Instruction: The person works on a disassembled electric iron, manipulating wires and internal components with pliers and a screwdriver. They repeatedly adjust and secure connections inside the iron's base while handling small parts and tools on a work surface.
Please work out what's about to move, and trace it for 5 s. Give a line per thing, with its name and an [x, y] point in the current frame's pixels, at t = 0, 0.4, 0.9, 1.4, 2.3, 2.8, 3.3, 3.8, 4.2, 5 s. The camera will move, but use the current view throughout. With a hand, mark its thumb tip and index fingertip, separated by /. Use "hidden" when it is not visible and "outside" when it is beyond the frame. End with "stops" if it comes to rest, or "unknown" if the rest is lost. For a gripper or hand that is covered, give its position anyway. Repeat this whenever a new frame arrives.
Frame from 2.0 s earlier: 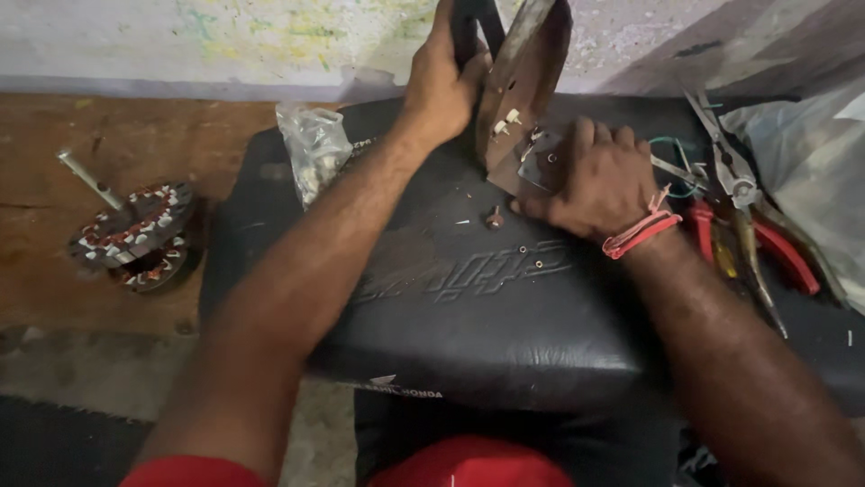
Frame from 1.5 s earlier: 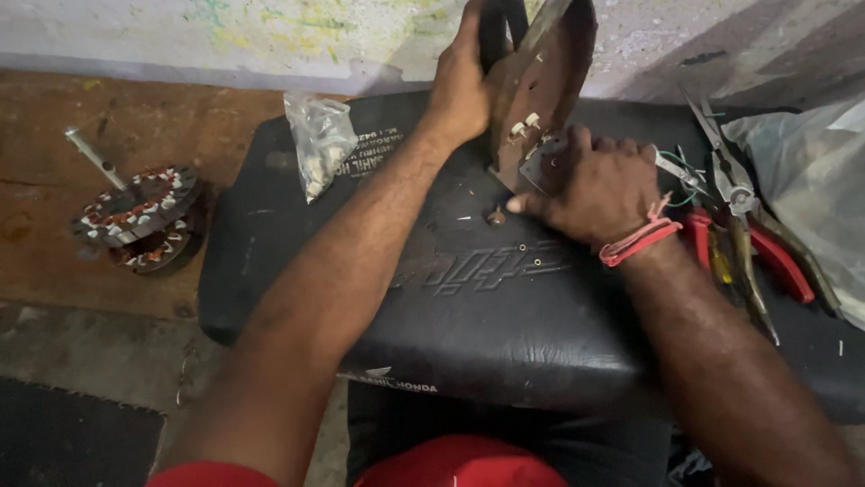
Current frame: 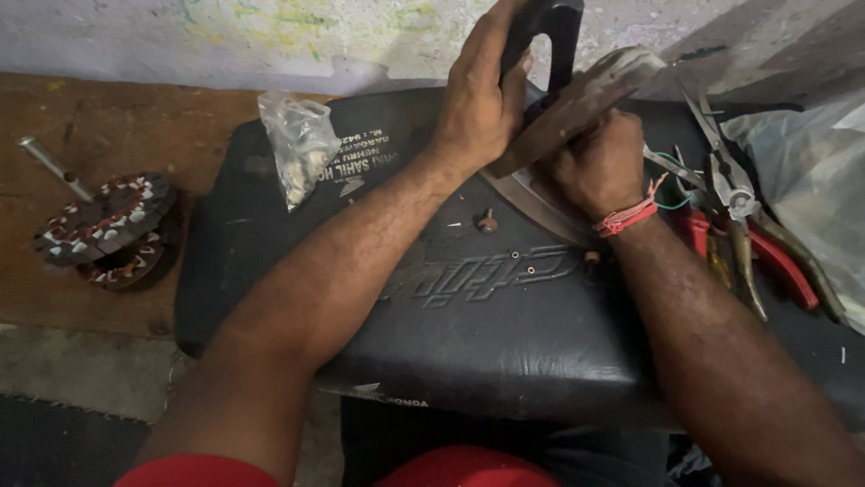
iron top cover with black handle: [565, 95] [572, 99] [584, 105] [574, 103] [565, 100] [569, 100] [564, 96] [566, 99] [566, 100] [589, 116]
left hand: [522, 61]/outside [523, 60]/outside [533, 60]/outside [530, 58]/outside [526, 59]/outside [529, 59]/[528, 1] [527, 59]/outside [526, 62]/[520, 1] [527, 62]/outside [548, 67]/[559, 13]
right hand: [552, 142]/[549, 119] [553, 142]/[555, 119] [560, 142]/[563, 119] [560, 137]/[562, 121] [563, 142]/[574, 116] [559, 146]/[560, 120] [554, 136]/[561, 120] [567, 135]/[569, 121] stops

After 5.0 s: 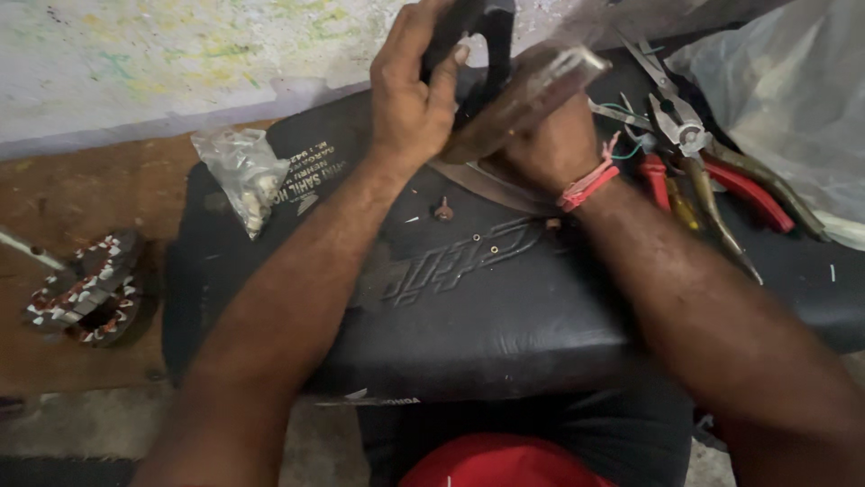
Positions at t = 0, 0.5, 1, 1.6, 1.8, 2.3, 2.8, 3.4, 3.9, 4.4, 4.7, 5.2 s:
iron top cover with black handle: [511, 87] [507, 84] [492, 75] [496, 72] [497, 71] [498, 77] [503, 78] [498, 78] [503, 81] [516, 89] [507, 91] [509, 98]
left hand: [459, 45]/outside [453, 43]/outside [446, 41]/outside [447, 39]/outside [447, 39]/outside [451, 41]/outside [450, 39]/outside [450, 41]/outside [454, 44]/outside [460, 50]/outside [455, 50]/[449, 6] [484, 172]/[440, 20]
right hand: [497, 117]/[507, 95] [488, 123]/[500, 94] [501, 114]/[513, 87] [490, 143]/[487, 114] [485, 136]/[481, 113] [485, 136]/[477, 111] [473, 135]/[481, 104] [485, 136]/[481, 115] [478, 136]/[482, 102] [516, 128]/[510, 82] [571, 92]/[583, 27] [539, 81]/[534, 59]

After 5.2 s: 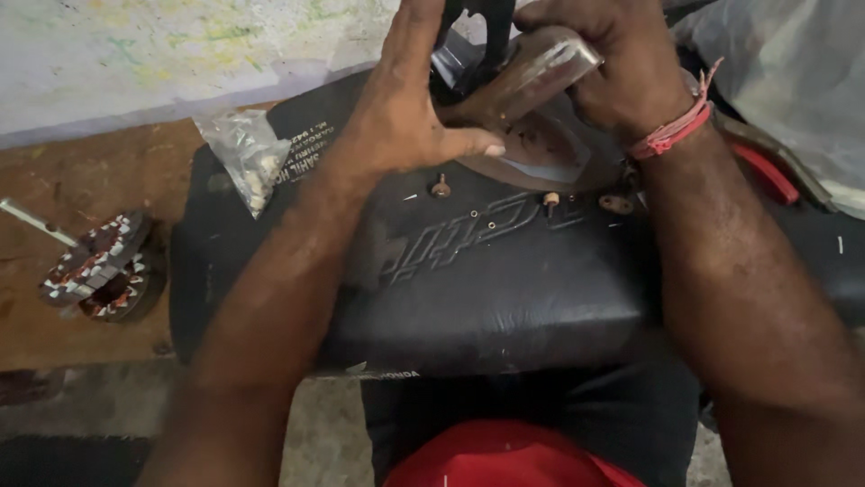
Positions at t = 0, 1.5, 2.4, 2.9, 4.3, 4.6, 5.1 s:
iron top cover with black handle: [511, 70] [514, 29] [512, 21] [517, 26] [523, 27] [522, 29] [526, 35]
iron soleplate: [538, 149] [483, 125] [495, 139] [505, 142] [529, 136] stops
left hand: [486, 150]/outside [487, 100]/outside [489, 95]/outside [489, 105]/outside [494, 113]/outside [495, 119]/outside [496, 123]/outside
right hand: [543, 50]/[537, 26] [474, 150]/[548, 79] [504, 97]/[514, 82] [497, 97]/[507, 72] [493, 75]/[494, 61] [503, 85]/[495, 66] [512, 74]/[500, 57]

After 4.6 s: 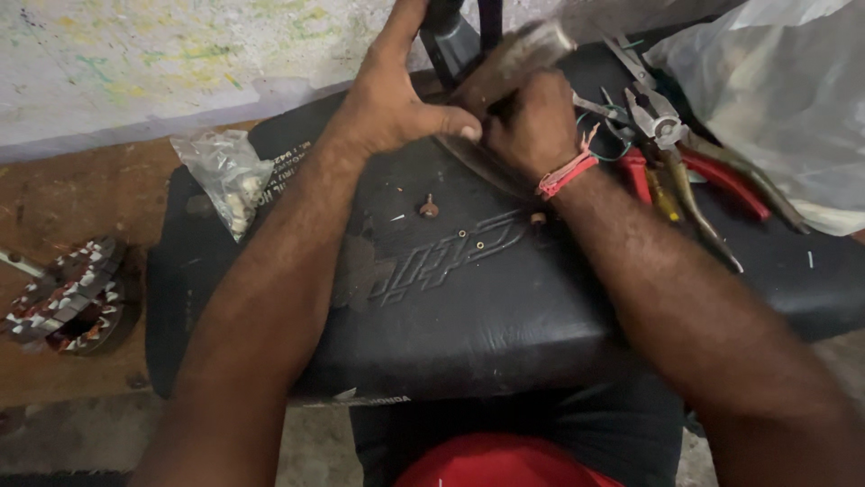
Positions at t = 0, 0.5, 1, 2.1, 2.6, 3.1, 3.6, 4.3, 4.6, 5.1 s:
left hand: [474, 140]/outside [475, 144]/outside [479, 143]/outside [449, 70]/outside [511, 188]/[478, 115] [526, 174]/[469, 120] [531, 166]/[467, 113] [531, 159]/[479, 116] [529, 152]/[474, 113] [528, 161]/[474, 116]
right hand: [481, 109]/[473, 90] [489, 98]/[477, 81] [496, 106]/[480, 89] [558, 48]/[529, 27] [548, 41]/[524, 26] [541, 42]/[525, 27] [536, 35]/[523, 24] [540, 40]/[517, 27] [535, 38]/[517, 29] [536, 36]/[515, 34]

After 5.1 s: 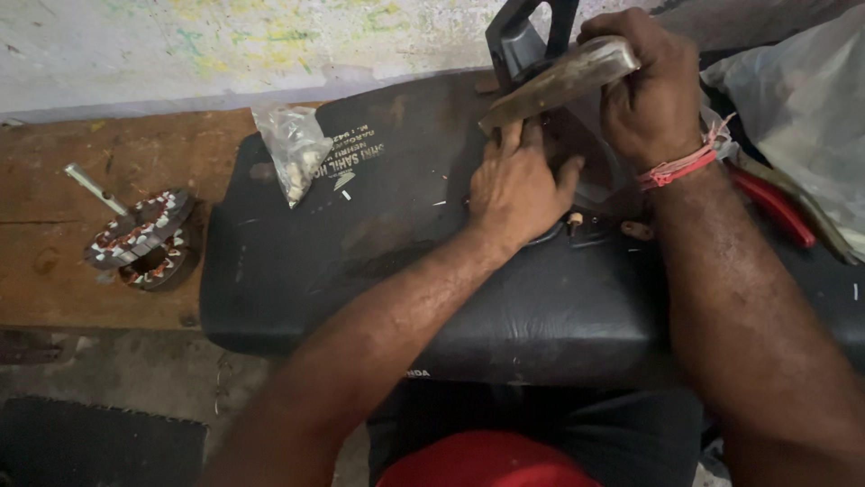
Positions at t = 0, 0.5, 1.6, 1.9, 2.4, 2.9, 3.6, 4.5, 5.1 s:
iron top cover with black handle: [554, 70] [554, 68] [557, 73] [557, 75] [556, 75] [559, 74] [553, 69] [551, 34] [551, 32]
iron soleplate: [578, 156] [578, 156] [578, 156] [578, 156] [578, 156] [578, 156] [578, 156] [532, 141] [527, 145]
left hand: [576, 166]/[526, 117] [566, 162]/[524, 118] [553, 175]/[523, 114] [553, 176]/[519, 118] [553, 177]/[524, 119] [552, 177]/[520, 121] [485, 53]/outside [518, 16]/outside [518, 15]/outside
right hand: [607, 41]/[587, 37] [609, 45]/[591, 36] [618, 58]/[592, 44] [610, 50]/[590, 44] [611, 52]/[589, 47] [609, 46]/[590, 46] [621, 59]/[599, 28] [538, 110]/[540, 94] [525, 109]/[531, 92]

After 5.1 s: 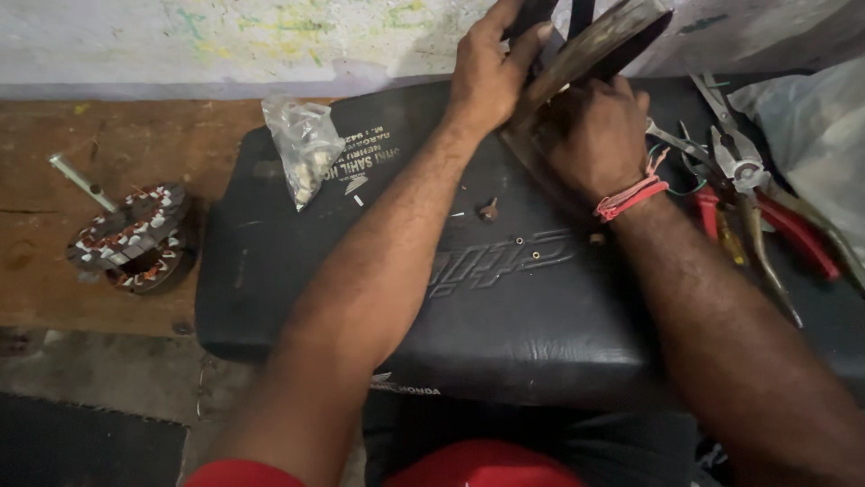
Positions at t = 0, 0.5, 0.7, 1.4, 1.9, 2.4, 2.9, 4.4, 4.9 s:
iron top cover with black handle: [578, 49] [583, 51] [584, 55] [591, 81] [584, 69] [588, 75] [588, 74] [596, 90] [592, 87]
left hand: [546, 30]/outside [548, 28]/outside [548, 31]/outside [558, 44]/outside [550, 38]/[541, 3] [551, 42]/outside [551, 38]/[543, 1] [564, 47]/[560, 2] [561, 44]/outside
right hand: [545, 125]/[552, 108] [542, 124]/[549, 101] [539, 123]/[547, 104] [559, 124]/[563, 105] [548, 127]/[558, 107] [542, 116]/[567, 93] [532, 120]/[555, 100] [552, 124]/[557, 113] [551, 127]/[551, 111]

